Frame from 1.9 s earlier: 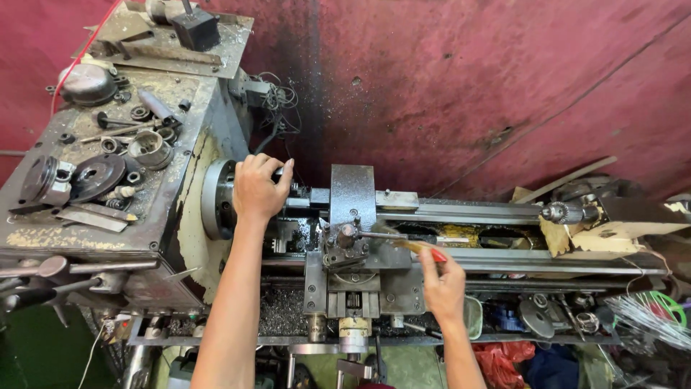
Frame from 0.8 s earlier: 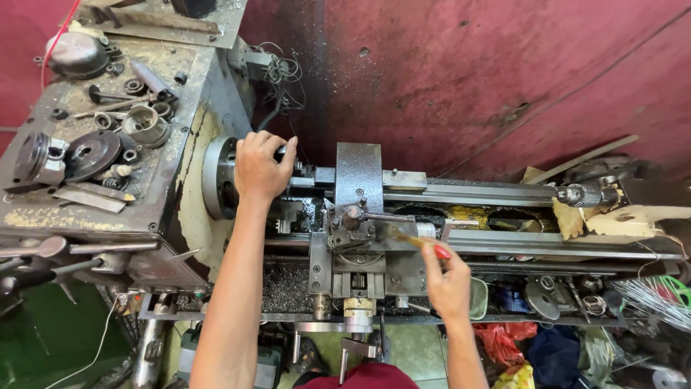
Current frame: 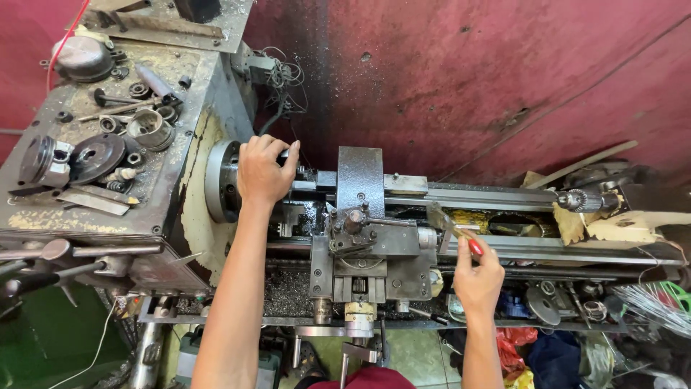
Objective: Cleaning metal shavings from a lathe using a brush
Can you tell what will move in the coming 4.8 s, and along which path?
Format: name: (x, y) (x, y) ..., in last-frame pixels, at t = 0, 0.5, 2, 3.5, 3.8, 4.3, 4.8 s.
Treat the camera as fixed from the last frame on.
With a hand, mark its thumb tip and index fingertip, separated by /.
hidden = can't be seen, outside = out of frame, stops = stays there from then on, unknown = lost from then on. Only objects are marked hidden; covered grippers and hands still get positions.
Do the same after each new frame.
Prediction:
red-tipped wooden paintbrush: (456, 230) (443, 244) (430, 270) (422, 269) (441, 268) (441, 265) (447, 268)
right hand: (461, 244)/(463, 234) (449, 258)/(450, 248) (439, 283)/(436, 271) (436, 276)/(432, 268) (452, 276)/(450, 268) (455, 273)/(453, 266) (459, 279)/(460, 271)

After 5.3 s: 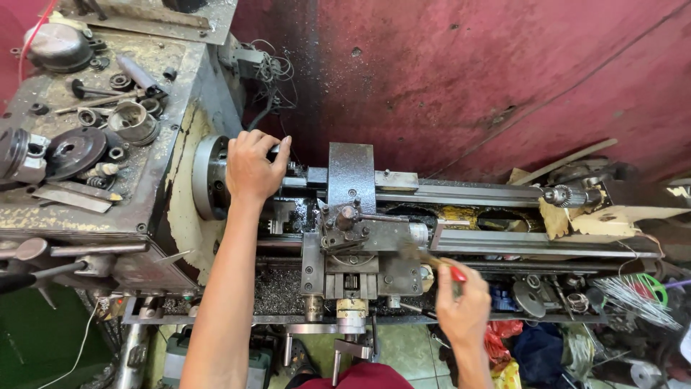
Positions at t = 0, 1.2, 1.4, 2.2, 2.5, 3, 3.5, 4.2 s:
red-tipped wooden paintbrush: (432, 261) (420, 252) (410, 257) (410, 272) (390, 273) (357, 280) (450, 290) (421, 285)
right hand: (441, 272)/(442, 264) (429, 262)/(428, 253) (422, 266)/(423, 256) (416, 283)/(410, 272) (392, 288)/(387, 273) (366, 296)/(361, 277) (452, 308)/(454, 295) (423, 300)/(424, 283)

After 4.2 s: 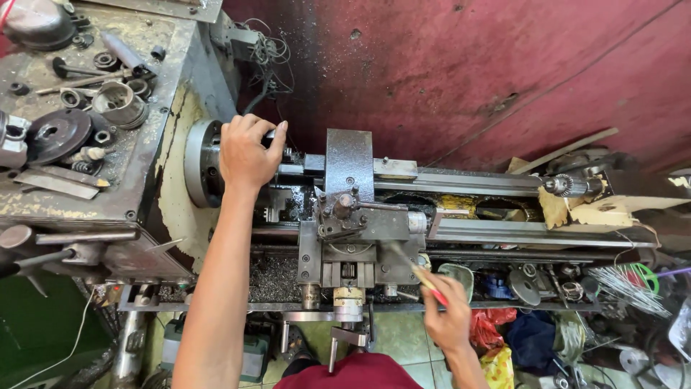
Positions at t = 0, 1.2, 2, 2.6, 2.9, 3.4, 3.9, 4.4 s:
red-tipped wooden paintbrush: (420, 274) (407, 264) (437, 271) (425, 269) (406, 274) (424, 270) (387, 269) (411, 257)
right hand: (422, 289)/(423, 273) (413, 278)/(411, 263) (442, 286)/(443, 273) (430, 283)/(428, 272) (415, 288)/(413, 274) (433, 283)/(433, 271) (400, 273)/(392, 265) (426, 260)/(413, 260)

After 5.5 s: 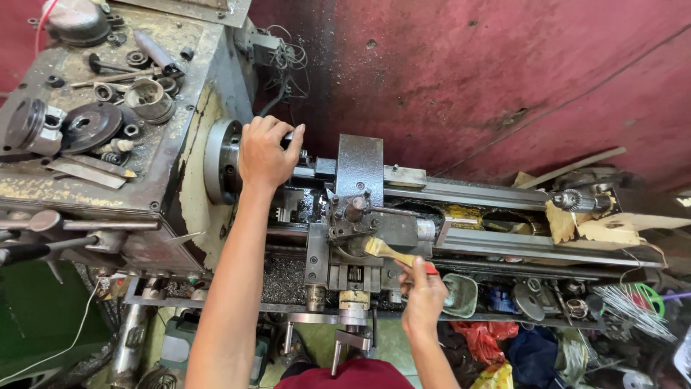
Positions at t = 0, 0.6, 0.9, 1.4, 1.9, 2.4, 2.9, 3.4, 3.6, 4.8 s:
red-tipped wooden paintbrush: (401, 257) (414, 265) (345, 278) (326, 270) (326, 281) (328, 269) (332, 263) (334, 261) (342, 268) (356, 271)
right hand: (420, 260)/(408, 260) (431, 274)/(419, 267) (350, 295)/(347, 281) (324, 288)/(323, 272) (328, 295)/(322, 280) (327, 287)/(326, 268) (330, 282)/(329, 266) (334, 284)/(331, 267) (345, 291)/(340, 275) (368, 295)/(358, 285)

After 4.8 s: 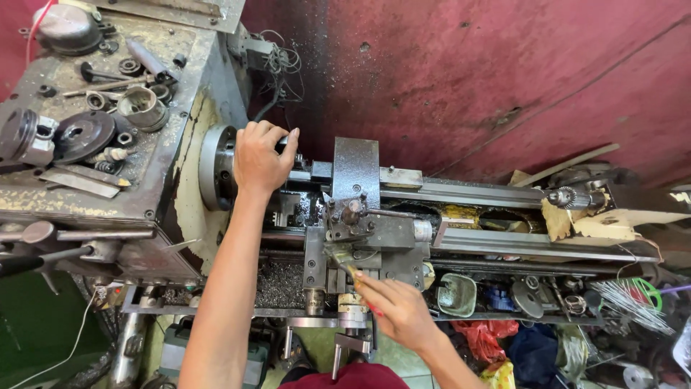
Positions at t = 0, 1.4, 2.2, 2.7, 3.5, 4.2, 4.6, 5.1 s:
red-tipped wooden paintbrush: (355, 274) (449, 250) (423, 245) (374, 279) (354, 261) (355, 259) (362, 267) (361, 269)
right hand: (368, 298)/(358, 288) (457, 259)/(456, 247) (430, 260)/(429, 247) (384, 295)/(379, 279) (359, 280)/(352, 265) (364, 283)/(357, 264) (366, 289)/(362, 271) (366, 290)/(363, 273)

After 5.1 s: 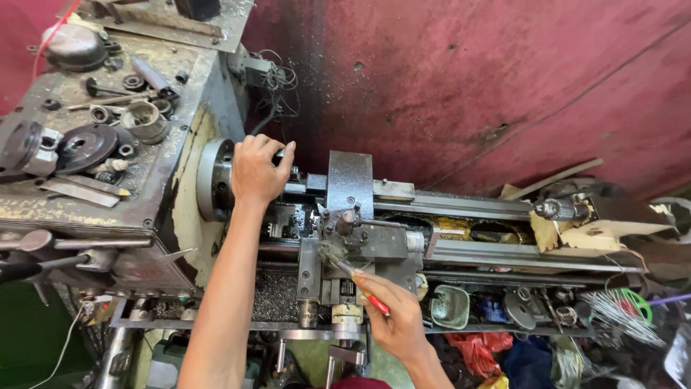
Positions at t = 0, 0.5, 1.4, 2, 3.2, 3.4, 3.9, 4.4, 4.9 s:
red-tipped wooden paintbrush: (355, 277) (349, 264) (353, 261) (361, 272) (384, 202) (404, 206) (375, 199) (410, 192) (346, 195)
right hand: (360, 298)/(357, 280) (355, 288)/(352, 270) (359, 286)/(356, 267) (368, 292)/(364, 274) (398, 198)/(388, 193) (415, 198)/(408, 193) (391, 192)/(382, 187) (425, 187)/(416, 184) (342, 181)/(352, 185)

